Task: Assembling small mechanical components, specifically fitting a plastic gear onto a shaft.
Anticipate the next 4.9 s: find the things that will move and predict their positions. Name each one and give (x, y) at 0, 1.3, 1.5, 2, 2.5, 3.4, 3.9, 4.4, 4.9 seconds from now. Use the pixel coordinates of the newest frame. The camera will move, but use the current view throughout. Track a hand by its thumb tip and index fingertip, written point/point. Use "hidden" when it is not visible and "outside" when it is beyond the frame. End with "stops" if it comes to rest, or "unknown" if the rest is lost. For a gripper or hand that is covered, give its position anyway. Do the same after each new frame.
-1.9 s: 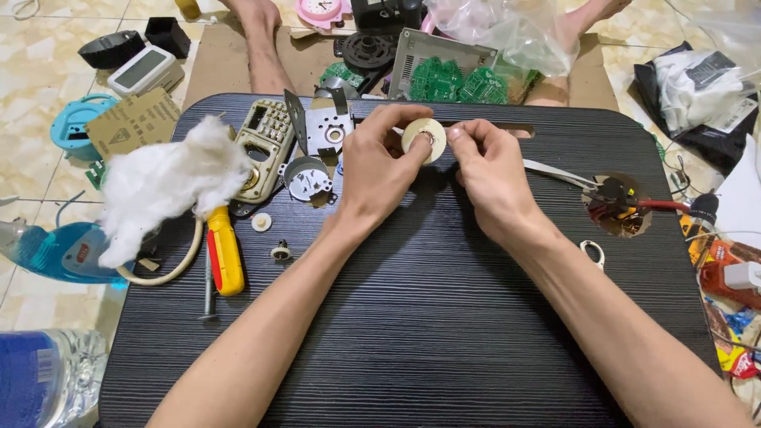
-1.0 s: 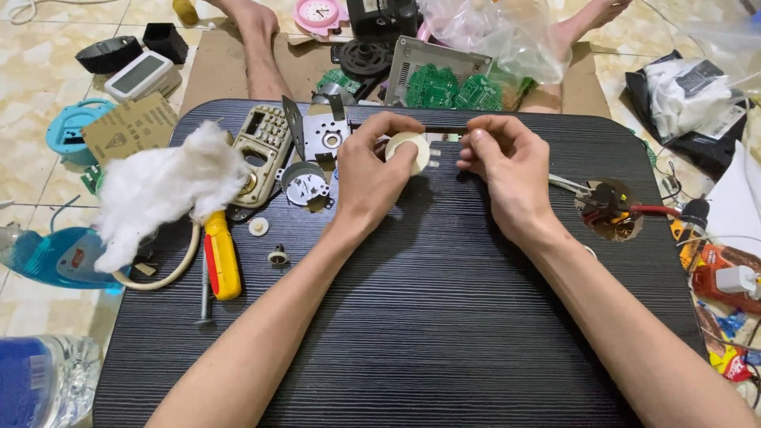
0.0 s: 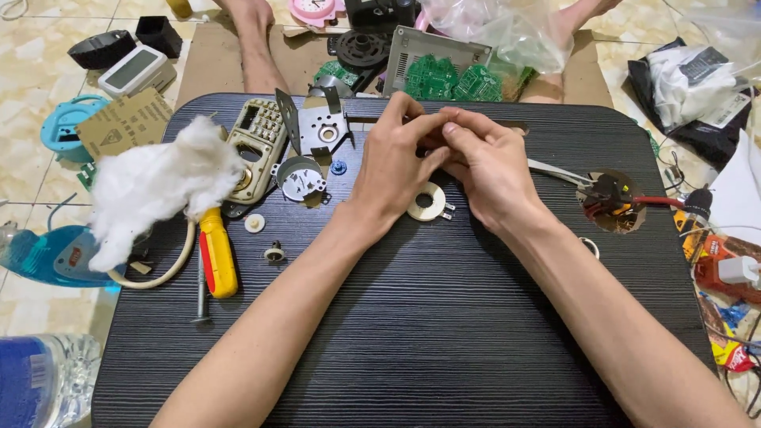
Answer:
left hand: (448, 150)/(447, 117) (435, 146)/(446, 143) (436, 127)/(443, 123) (436, 136)/(451, 125) (433, 115)/(438, 116) (427, 149)/(435, 149) (421, 131)/(422, 132) (432, 131)/(435, 126) (426, 142)/(437, 134)
right hand: (444, 126)/(442, 107) (452, 123)/(445, 121) (452, 129)/(443, 129) (443, 141)/(436, 144) (438, 157)/(424, 145) (453, 113)/(441, 127) (437, 159)/(426, 165) (435, 153)/(438, 160) (434, 153)/(428, 160)

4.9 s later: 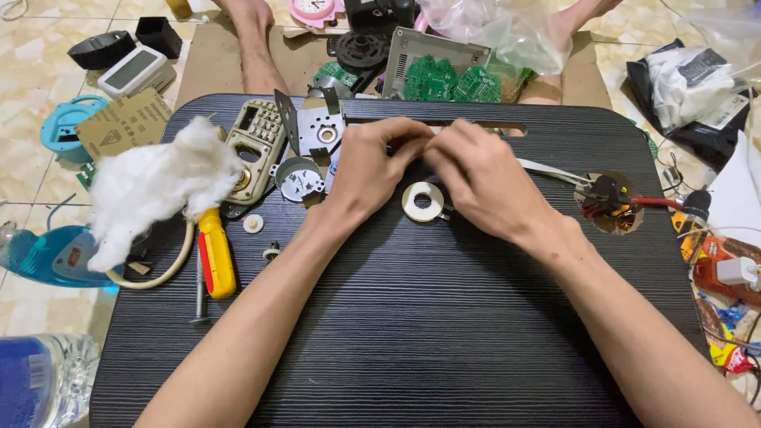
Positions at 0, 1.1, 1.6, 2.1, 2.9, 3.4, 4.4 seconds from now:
left hand: (426, 143)/(437, 135) (427, 145)/(432, 137) (423, 147)/(435, 138) (402, 143)/(416, 111) (441, 166)/(442, 138) (434, 160)/(432, 141) (455, 160)/(457, 135)
right hand: (434, 154)/(428, 161) (436, 167)/(439, 167) (442, 145)/(439, 141) (435, 127)/(435, 127) (469, 138)/(472, 130) (471, 125)/(468, 130) (504, 140)/(500, 132)

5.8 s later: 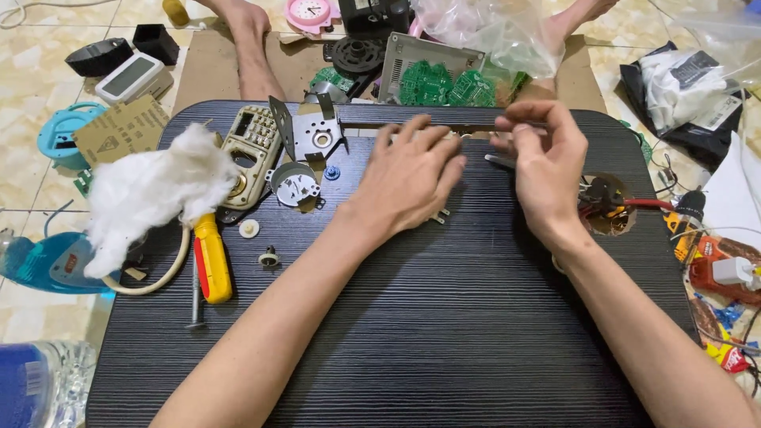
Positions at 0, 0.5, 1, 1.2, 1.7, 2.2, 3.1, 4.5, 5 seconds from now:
cream plastic ring spool with metal tabs: (432, 210) (422, 198) (431, 164) (429, 155) (442, 145) (476, 120) (432, 131) (419, 153) (425, 158)
left hand: (461, 159)/(457, 143) (446, 230)/(426, 166) (434, 188)/(436, 135) (431, 180)/(427, 115) (438, 159)/(434, 124) (431, 153)/(436, 144) (430, 128)/(422, 119) (423, 162)/(423, 114) (424, 173)/(433, 128)
right hand: (522, 127)/(509, 110) (482, 138)/(477, 125) (447, 168)/(440, 143) (436, 174)/(436, 153) (444, 171)/(447, 150) (492, 135)/(481, 127) (452, 145)/(451, 150) (479, 130)/(471, 142) (529, 97)/(513, 93)

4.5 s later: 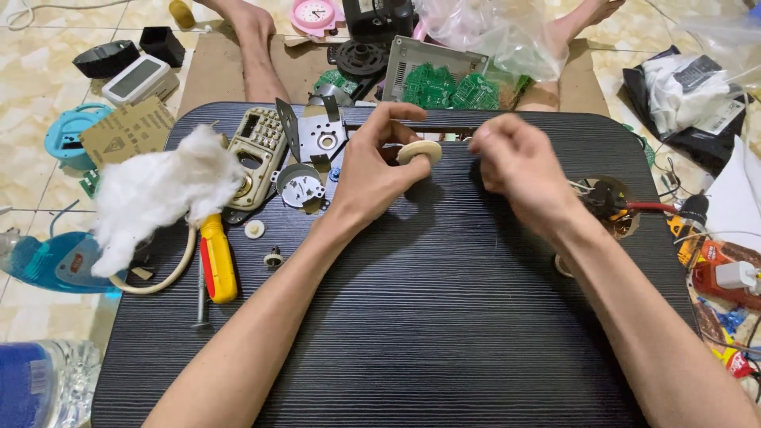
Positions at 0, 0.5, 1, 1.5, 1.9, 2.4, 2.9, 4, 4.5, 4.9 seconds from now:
left hand: (423, 162)/(423, 114) (425, 172)/(433, 128) (418, 162)/(422, 116) (419, 164)/(426, 122) (420, 164)/(425, 120) (416, 164)/(421, 120) (420, 171)/(427, 131) (420, 164)/(424, 123) (419, 164)/(424, 126) (414, 159)/(417, 119)
right hand: (479, 130)/(471, 141) (529, 96)/(513, 93) (458, 148)/(457, 143) (521, 85)/(495, 103) (473, 122)/(458, 131) (457, 138)/(456, 120) (518, 98)/(498, 112) (489, 106)/(480, 132) (535, 86)/(510, 95) (442, 167)/(447, 141)

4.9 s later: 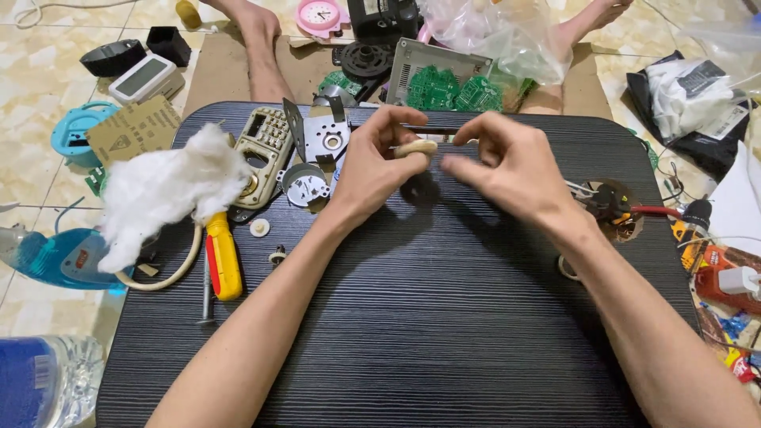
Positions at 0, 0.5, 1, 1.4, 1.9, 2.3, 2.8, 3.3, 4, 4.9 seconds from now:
cream plastic ring spool with metal tabs: (415, 149) (418, 154) (430, 161) (451, 190) (442, 172) (434, 193) (433, 189) (428, 193) (427, 193) (420, 189)
left hand: (421, 161)/(425, 121) (424, 167)/(429, 131) (443, 163)/(443, 143) (457, 189)/(465, 147) (445, 175)/(421, 120) (445, 192)/(423, 134) (442, 185)/(412, 126) (439, 192)/(417, 120) (445, 198)/(424, 116) (429, 195)/(417, 153)
right hand: (448, 169)/(454, 144) (512, 91)/(482, 112) (485, 108)/(457, 103) (461, 129)/(443, 129) (479, 139)/(476, 133) (438, 154)/(422, 148) (459, 151)/(452, 144) (465, 152)/(435, 138) (477, 153)/(422, 152) (458, 168)/(437, 161)

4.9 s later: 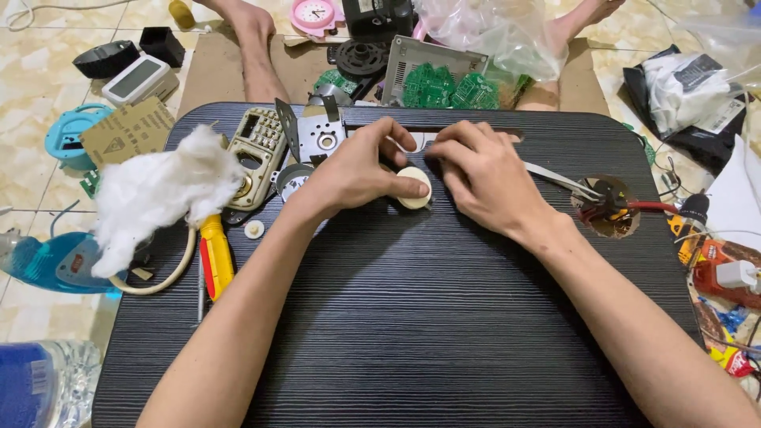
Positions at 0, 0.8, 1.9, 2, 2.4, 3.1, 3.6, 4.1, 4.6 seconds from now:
cream plastic ring spool with metal tabs: (413, 187) (427, 146) (423, 144) (429, 148) (395, 124) (384, 125) (384, 128) (396, 132) (406, 137)
left hand: (421, 192)/(410, 150) (439, 157)/(424, 118) (434, 152)/(428, 139) (439, 155)/(434, 141) (404, 129)/(394, 124) (382, 131)/(389, 103) (383, 130)/(383, 103) (394, 136)/(398, 110) (409, 129)/(413, 109)
right hand: (451, 165)/(429, 157) (469, 148)/(458, 114) (471, 118)/(461, 117) (456, 123)/(458, 120) (463, 143)/(451, 140) (487, 126)/(476, 114) (482, 142)/(470, 111) (452, 154)/(444, 126) (446, 151)/(460, 171)

